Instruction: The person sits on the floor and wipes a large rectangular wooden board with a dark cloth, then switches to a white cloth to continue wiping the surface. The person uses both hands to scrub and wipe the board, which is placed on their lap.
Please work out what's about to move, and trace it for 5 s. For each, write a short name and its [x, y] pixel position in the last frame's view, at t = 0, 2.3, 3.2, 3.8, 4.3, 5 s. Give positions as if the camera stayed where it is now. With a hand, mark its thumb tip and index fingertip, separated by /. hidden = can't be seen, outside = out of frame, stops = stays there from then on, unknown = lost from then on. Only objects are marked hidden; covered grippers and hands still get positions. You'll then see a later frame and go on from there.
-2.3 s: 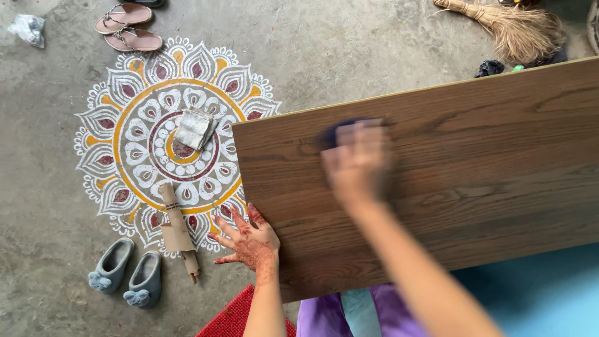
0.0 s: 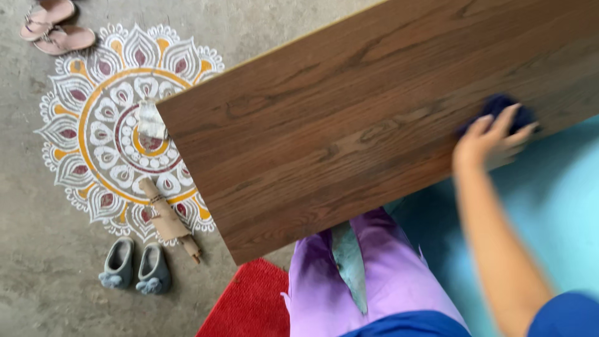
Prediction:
dark navy cloth: [496, 118] outside outside [502, 47] [470, 42] [491, 116]
left hand: [221, 314]/[213, 302] [435, 143]/[448, 56] [409, 110]/[433, 49] [422, 121]/[439, 39] [411, 101]/[430, 40] [217, 204]/[207, 211]
right hand: [481, 113]/[513, 95] outside outside [501, 76]/[517, 29] [463, 70]/[503, 48] [473, 136]/[514, 104]

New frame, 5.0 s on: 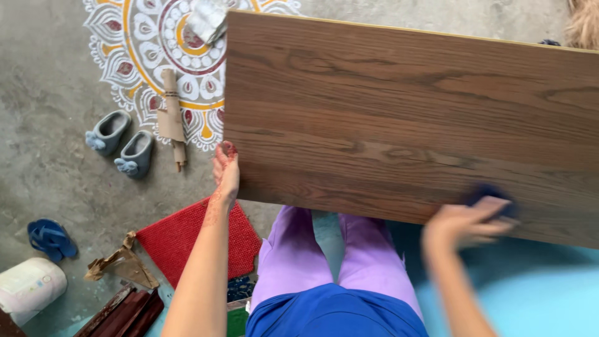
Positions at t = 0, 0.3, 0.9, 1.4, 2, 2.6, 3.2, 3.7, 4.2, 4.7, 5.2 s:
dark navy cloth: [489, 206] [234, 189] [241, 184] [210, 49] [195, 1] [199, 12] [202, 28] [205, 132] [211, 174] [212, 155] [215, 59]
left hand: [231, 145]/[217, 145] [199, 150]/[225, 146] [187, 166]/[234, 158] [203, 169]/[231, 157] [204, 171]/[229, 158] [198, 168]/[225, 157] [204, 167]/[228, 157] [216, 165]/[230, 156] stops
right hand: [465, 212]/[511, 207] [261, 208]/[234, 191] [243, 206]/[219, 196] [215, 66]/[200, 40] [198, 15]/outside [205, 26]/[191, 7] [215, 50]/[196, 34] [224, 138]/[203, 128] [223, 181]/[198, 184] [224, 166]/[205, 157] [227, 84]/[208, 53]

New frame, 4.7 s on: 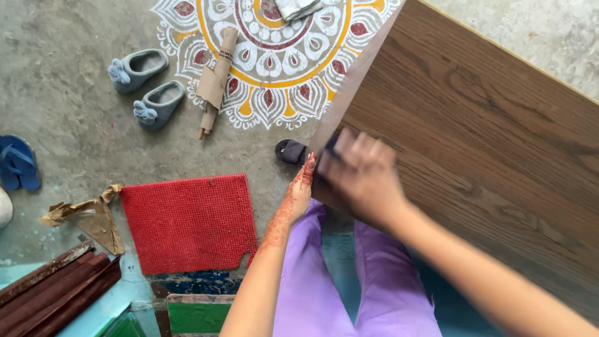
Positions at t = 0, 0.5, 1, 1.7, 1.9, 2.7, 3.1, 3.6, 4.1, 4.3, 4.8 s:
dark navy cloth: [335, 161] [388, 58] [418, 35] [413, 81] [356, 187] [435, 67] [366, 207] [384, 190] [456, 102] [397, 214] [422, 234]
left hand: [311, 163]/[314, 154] [311, 166]/[313, 156] [311, 166]/[313, 157] [310, 162]/[313, 153] [309, 162]/[311, 150] [309, 164]/[309, 150] [309, 161]/[308, 148] [307, 159]/[305, 150] [302, 156]/[303, 157] [305, 160]/[305, 151] [308, 156]/[303, 144]
right hand: [343, 178]/[329, 161] [379, 89]/[388, 49] [415, 35]/[425, 13] [400, 106]/[413, 73] [366, 188]/[351, 177] [430, 92]/[435, 68] [380, 217]/[355, 213] [384, 199]/[366, 183] [433, 124]/[449, 99] [388, 231]/[382, 209] [407, 252]/[411, 232]

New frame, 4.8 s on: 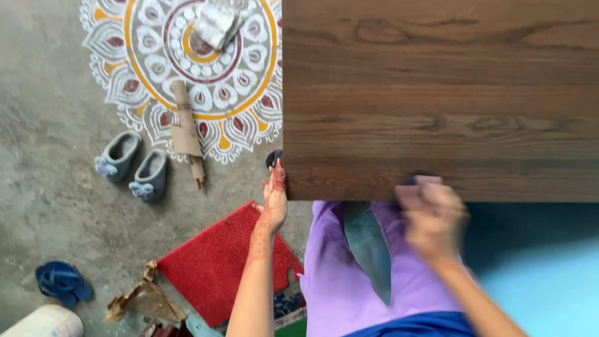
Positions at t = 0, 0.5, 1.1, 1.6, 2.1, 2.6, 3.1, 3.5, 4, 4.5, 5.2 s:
dark navy cloth: [415, 190] [340, 170] [388, 136] [404, 122] [404, 2] outside [429, 22] [438, 150] [432, 109] [462, 11] [469, 122]
left hand: [280, 171]/[276, 160] [295, 173]/[312, 138] [310, 163]/[357, 119] [325, 148]/[363, 125] [320, 144]/[362, 122] [323, 147]/[363, 121] [328, 143]/[362, 118] [328, 144]/[366, 118] [327, 144]/[365, 117] [326, 146]/[363, 122] [323, 147]/[360, 123]
right hand: [410, 214]/[403, 194] [331, 187]/[327, 161] [372, 136]/[389, 105] [387, 127]/[393, 96] [391, 3]/outside outside [410, 25]/outside [414, 149]/[422, 120] [412, 118]/[424, 85] [450, 1]/outside [447, 121]/[464, 92]

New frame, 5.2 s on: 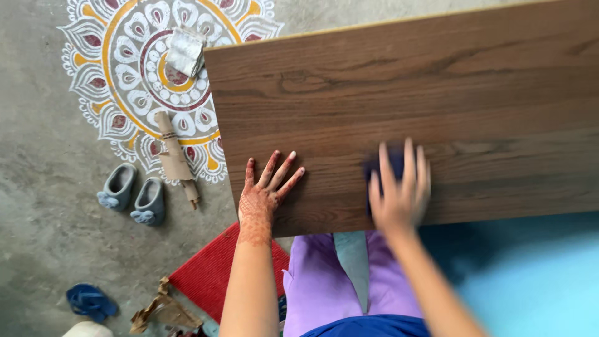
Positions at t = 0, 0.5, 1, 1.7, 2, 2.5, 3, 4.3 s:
dark navy cloth: [390, 175] [397, 90] [406, 53] [432, 122] [457, 104] [441, 144] [445, 168] [487, 163]
left hand: [270, 195]/[304, 169] [273, 196]/[300, 170] [270, 198]/[297, 167] [271, 191]/[295, 164] [270, 189]/[297, 163] [281, 196]/[302, 164] [359, 204]/[381, 126] [373, 202]/[387, 119]
right hand: [372, 174]/[381, 147] [381, 92]/[390, 61] [399, 41]/[410, 21] [416, 126]/[429, 97] [441, 102]/[459, 72] [420, 155]/[429, 125] [427, 184]/[431, 157] [464, 172]/[475, 140]

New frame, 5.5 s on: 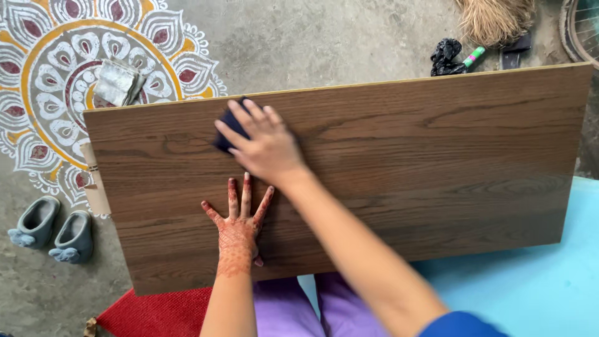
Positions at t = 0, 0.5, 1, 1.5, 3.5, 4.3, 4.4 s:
dark navy cloth: [238, 127] [323, 154] [447, 159] [445, 193] [409, 114] [434, 167] [444, 234]
left hand: [259, 264]/[271, 187] [260, 260]/[270, 180] [259, 260]/[270, 182] [261, 263]/[271, 181] [258, 247]/[275, 188] [297, 222]/[320, 191] [329, 219]/[356, 175]
right hand: [231, 145]/[220, 119] [308, 163]/[329, 136] [448, 151]/[480, 140] [431, 191]/[454, 169] [404, 129]/[411, 101] [413, 185]/[428, 157] [421, 241]/[432, 216]

